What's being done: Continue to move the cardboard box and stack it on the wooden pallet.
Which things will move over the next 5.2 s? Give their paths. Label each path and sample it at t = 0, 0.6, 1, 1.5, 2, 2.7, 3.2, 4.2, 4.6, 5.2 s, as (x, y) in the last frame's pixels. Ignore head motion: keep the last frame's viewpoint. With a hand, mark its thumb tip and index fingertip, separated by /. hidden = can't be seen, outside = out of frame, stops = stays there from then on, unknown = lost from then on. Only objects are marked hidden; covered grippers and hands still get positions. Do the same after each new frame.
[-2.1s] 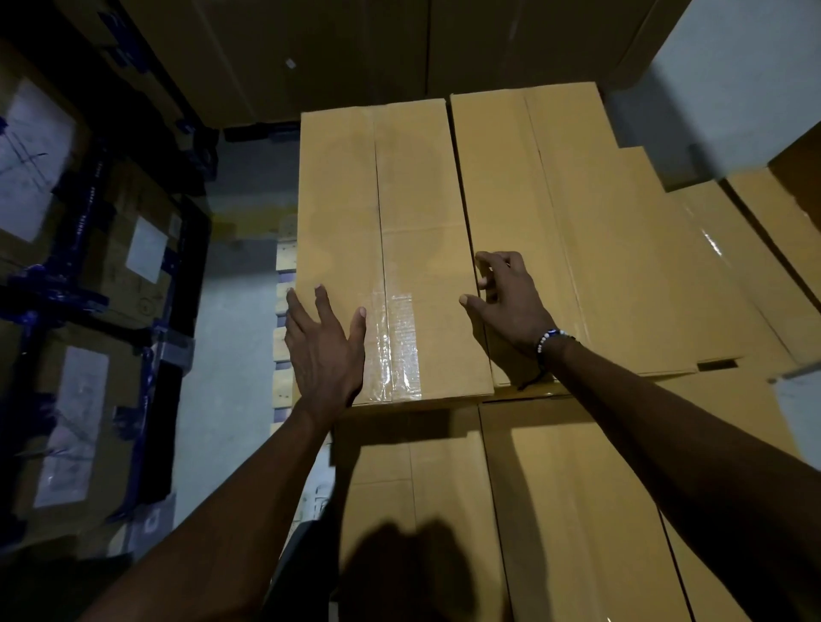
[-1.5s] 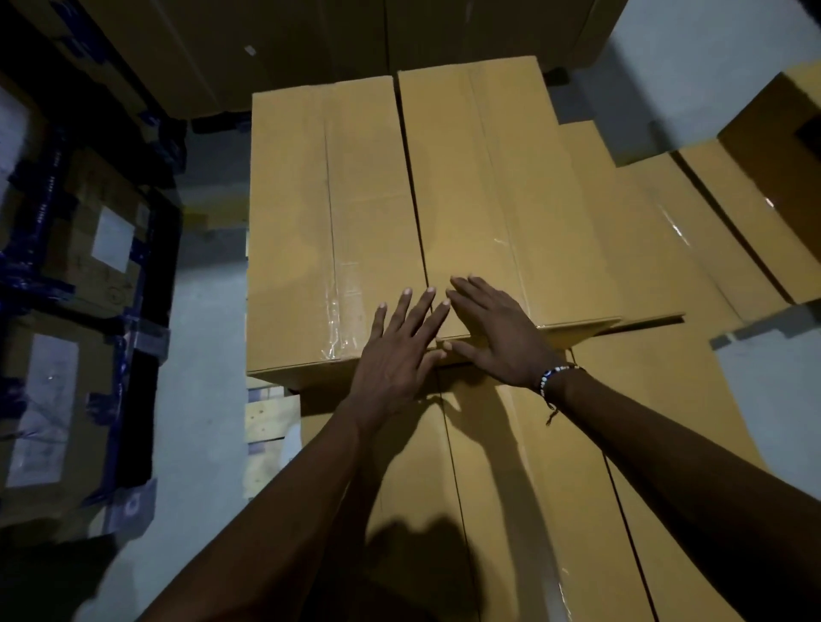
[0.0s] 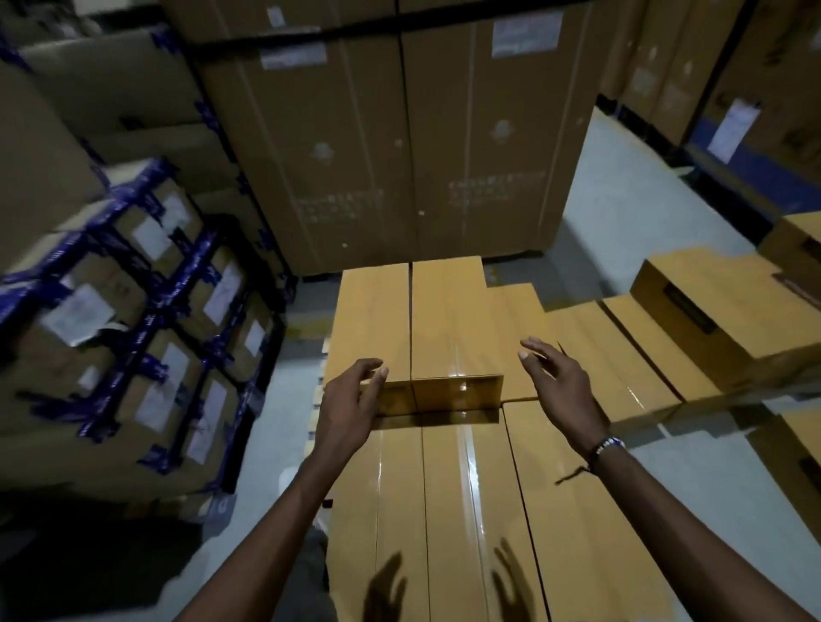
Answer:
taped brown cardboard box: (731, 314) (731, 314) (731, 314) (731, 314) (731, 314) (731, 314) (731, 314) (692, 323) (685, 308) (691, 276)
left hand: (381, 367)/(382, 363) (407, 448)/(432, 438) (585, 600)/(626, 600) outside outside outside outside (715, 306)/(686, 308) (716, 290)/(681, 297) (721, 238)/(684, 243)
right hand: (523, 355)/(522, 339) (718, 485)/(688, 459) outside outside outside outside outside (761, 292)/(757, 297) (760, 277)/(755, 277) (780, 219)/(773, 220)

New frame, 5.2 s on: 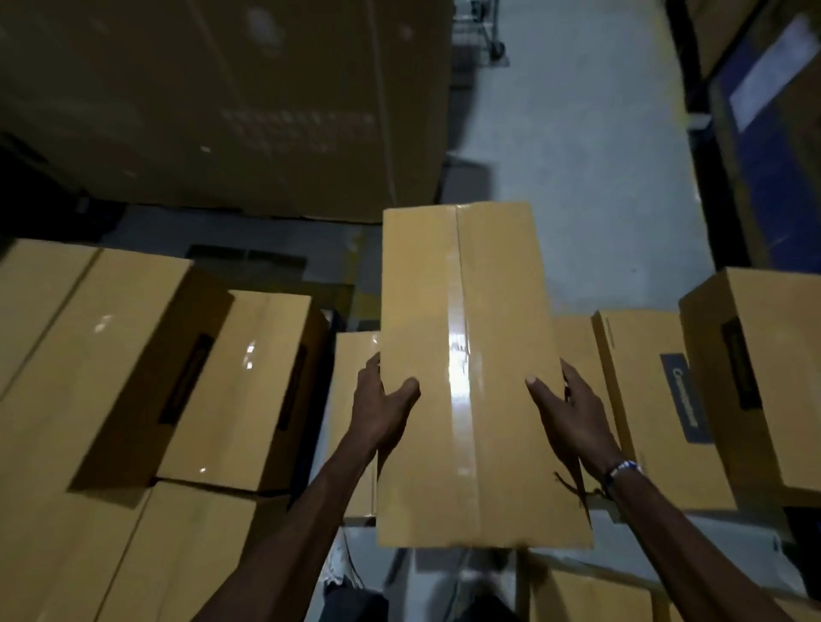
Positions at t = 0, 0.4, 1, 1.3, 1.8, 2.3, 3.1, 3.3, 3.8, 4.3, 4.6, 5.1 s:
taped brown cardboard box: (87, 365) (87, 365) (87, 365) (87, 365) (87, 365) (87, 365) (87, 365) (87, 365) (81, 362) (76, 364) (70, 369) (59, 372)
taped brown cardboard box: (468, 372) (339, 372) (171, 387) (186, 378) (213, 380) (222, 370) (208, 372) (202, 372) (194, 372) stops
left hand: (415, 380)/(388, 356) (240, 375)/(216, 352) (47, 385)/(51, 361) (90, 373)/(89, 350) (143, 380)/(138, 356) (153, 379)/(143, 355) (102, 466)/(96, 432) (91, 506)/(91, 442) (68, 485)/(83, 444) (80, 483)/(90, 440) (79, 481)/(88, 444) (72, 475)/(88, 442)
right hand: (531, 376)/(552, 356) (381, 380)/(412, 346) (138, 406)/(211, 369) (161, 394)/(217, 373) (196, 395)/(241, 381) (207, 398)/(251, 388) (186, 449)/(231, 403) (163, 476)/(234, 412) (146, 500)/(226, 418) stops

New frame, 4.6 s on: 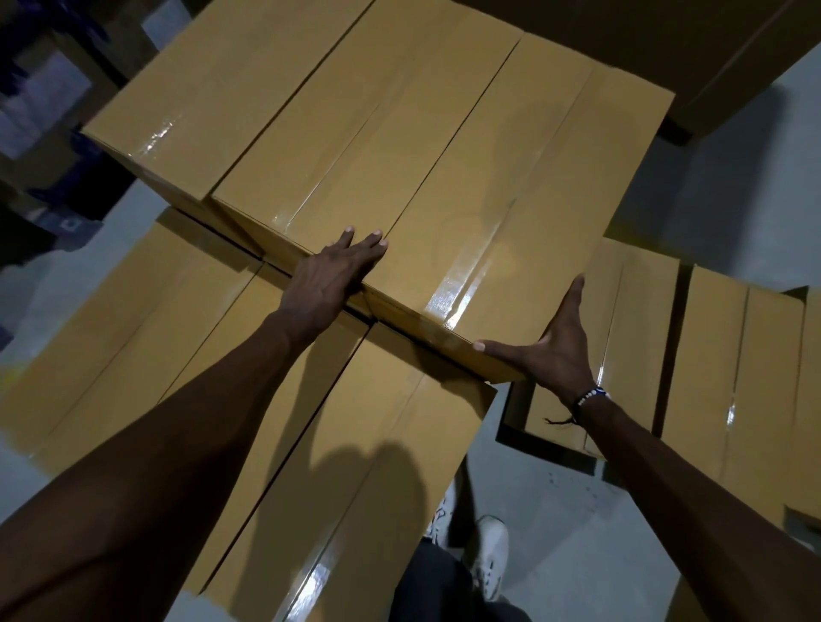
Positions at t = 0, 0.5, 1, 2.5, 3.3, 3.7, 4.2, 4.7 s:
left hand: (352, 283)/(380, 239) (355, 272)/(383, 237) (364, 304)/(377, 274) unknown
right hand: (480, 344)/(581, 270) (481, 343)/(580, 269) (540, 324)/(594, 275) unknown

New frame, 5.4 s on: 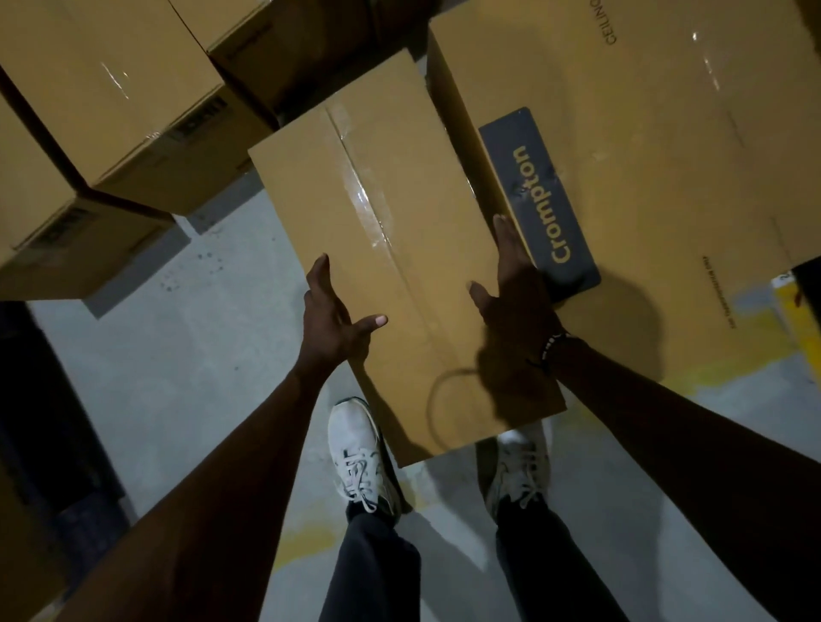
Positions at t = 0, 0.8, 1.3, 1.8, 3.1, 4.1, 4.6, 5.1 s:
taped brown cardboard box: (404, 263) (361, 255) outside hidden hidden hidden hidden hidden
left hand: (391, 318)/(325, 259) (329, 324)/(249, 253) unknown
right hand: (470, 285)/(503, 224) (417, 267)/(452, 212) unknown

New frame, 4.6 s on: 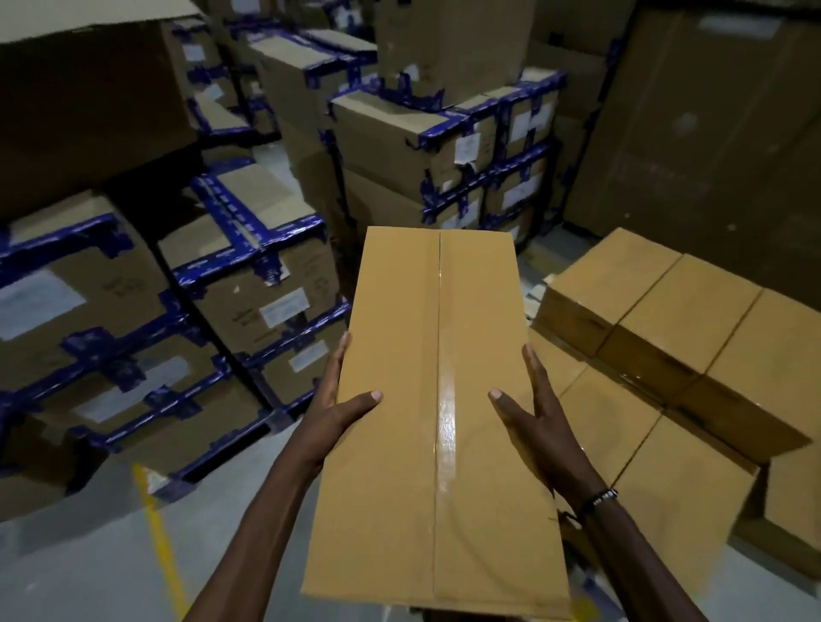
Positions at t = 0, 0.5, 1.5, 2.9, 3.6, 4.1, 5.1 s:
taped brown cardboard box: (439, 410) (481, 328) (510, 327) (526, 372) (529, 365) (529, 359) (533, 353)
left hand: (378, 393)/(349, 333) (443, 281)/(431, 236) (487, 279)/(496, 256) (505, 343)/(508, 321) (490, 349)/(490, 339) (467, 361)/(469, 356) (461, 361)/(461, 362)
right hand: (495, 392)/(529, 343) (524, 298)/(569, 276) (535, 305)/(576, 312) (546, 369)/(577, 369) (536, 377)/(561, 379) (519, 402)/(535, 403) (517, 402)/(537, 411)

